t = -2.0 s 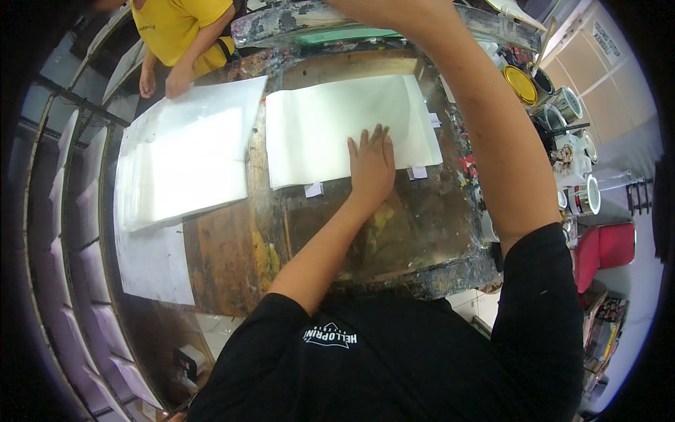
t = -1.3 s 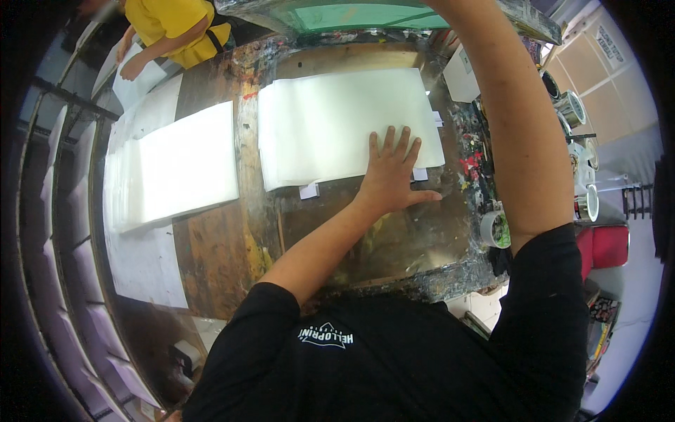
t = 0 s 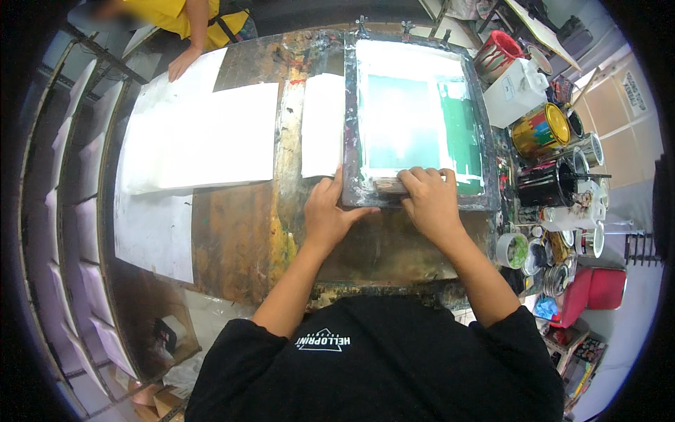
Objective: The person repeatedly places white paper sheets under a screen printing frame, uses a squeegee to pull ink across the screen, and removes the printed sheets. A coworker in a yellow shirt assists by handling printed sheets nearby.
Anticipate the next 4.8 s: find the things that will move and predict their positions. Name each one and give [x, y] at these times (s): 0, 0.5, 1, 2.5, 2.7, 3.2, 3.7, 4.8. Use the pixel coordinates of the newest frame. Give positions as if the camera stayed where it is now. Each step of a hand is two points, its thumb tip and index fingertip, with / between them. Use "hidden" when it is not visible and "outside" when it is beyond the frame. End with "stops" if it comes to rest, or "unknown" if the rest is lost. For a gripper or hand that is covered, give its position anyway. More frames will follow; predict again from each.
screen printing frame with green mesh: [416, 121] [415, 120] [418, 120] [438, 29] [444, 33] [445, 36] [451, 34] [417, 119]
wooden-handled squeegee: [401, 186] [392, 67] [406, 162] hidden hidden hidden hidden [403, 184]
thin white paper sheet: hidden hidden hidden [392, 126] [395, 126] [385, 125] [391, 127] [323, 124]
left hand: [372, 213]/[339, 163] [374, 212]/[338, 161] [376, 201]/[337, 157] [424, 166]/[413, 132] [433, 170]/[424, 140] [419, 141]/[416, 129] [440, 168]/[439, 143] [380, 211]/[338, 162]
right hand: [409, 191]/[404, 173] [397, 73]/[395, 63] [407, 171]/[420, 154] outside/[457, 8] outside/[459, 5] outside/[456, 8] outside [413, 193]/[407, 174]

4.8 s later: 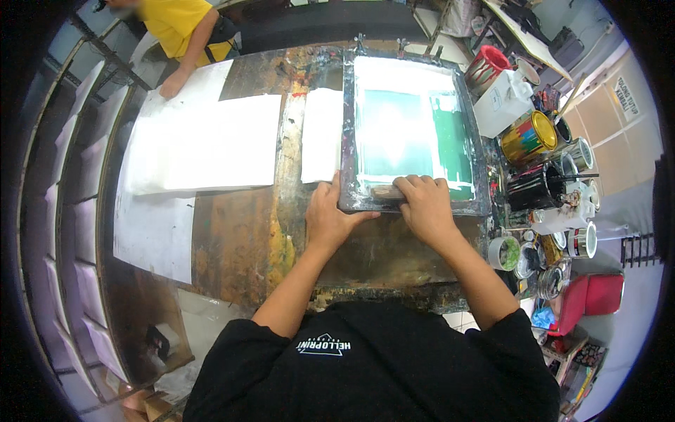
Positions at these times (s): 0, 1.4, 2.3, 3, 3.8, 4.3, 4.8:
screen printing frame with green mesh: [409, 131] [417, 93] [427, 57] [438, 48] [444, 54] [428, 116] [409, 130]
wooden-handled squeegee: [397, 192] [417, 72] hidden hidden hidden [409, 131] [390, 159]
thin white paper sheet: [322, 135] [322, 135] [357, 116] [105, 98] stops
thin white paper sheet: hidden hidden [362, 171] [394, 139] [392, 139] [321, 133] [321, 133]
left hand: [375, 218]/[335, 171] [359, 144]/[323, 117] [256, 112]/[239, 111] [422, 179]/[421, 156] [427, 181]/[425, 157] [391, 176]/[347, 125] [371, 221]/[333, 174]
right hand: [406, 200]/[400, 182] [400, 72]/[439, 75] [395, 2]/[440, 31] outside/[449, 24] outside/[442, 26] [406, 144]/[416, 109] [399, 168]/[394, 152]

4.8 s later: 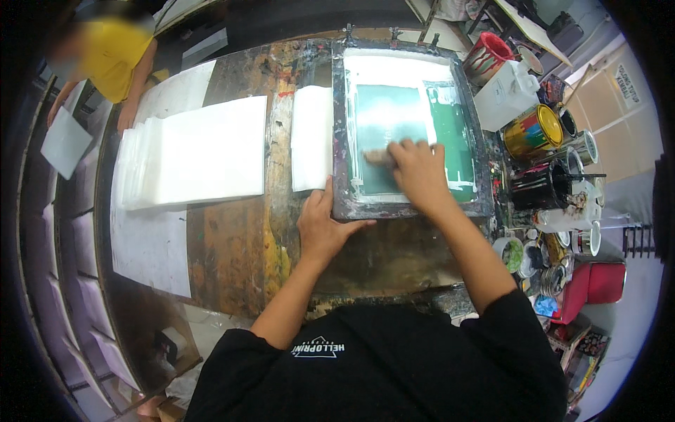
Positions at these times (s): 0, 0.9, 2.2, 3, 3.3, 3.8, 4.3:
screen printing frame with green mesh: [407, 127] [409, 123] [426, 53] [430, 40] [434, 39] [442, 44] [428, 105]
wooden-handled squeegee: [388, 157] [400, 170] hidden hidden hidden hidden [412, 96]
thin white paper sheet: [311, 137] [311, 137] [346, 123] [228, 103] [228, 103] [228, 103] hidden
thin white paper sheet: hidden hidden [352, 193] [386, 138] [387, 135] [389, 137] [388, 169]
left hand: [370, 224]/[327, 176] [373, 215]/[331, 167] [215, 131]/[196, 131] [414, 165]/[409, 144] [445, 189]/[424, 147] [456, 205]/[431, 151] [384, 146]/[312, 93]
right hand: [398, 167]/[392, 150] [401, 179]/[411, 164] outside/[444, 29] outside/[443, 5] outside/[440, 4] outside/[447, 6] [386, 103]/[426, 73]

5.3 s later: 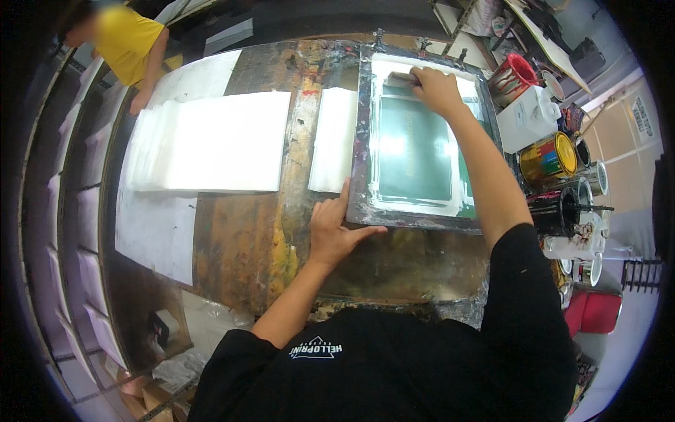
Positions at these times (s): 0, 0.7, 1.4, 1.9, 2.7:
screen printing frame with green mesh: [422, 137] [442, 110] [461, 64] [463, 74] [432, 142]
wooden-handled squeegee: [408, 79] [447, 93] [451, 19] [436, 110] [411, 196]
thin white paper sheet: [333, 139] [333, 139] [394, 140] [303, 153] [303, 153]
left hand: [381, 233]/[345, 177] [389, 153]/[332, 100] [294, 131]/[287, 150] [433, 228]/[427, 174] [382, 226]/[344, 176]
right hand: [415, 91]/[412, 79] [431, 92]/[474, 99] outside/[483, 51] [430, 3]/[472, 39] [421, 207]/[417, 188]

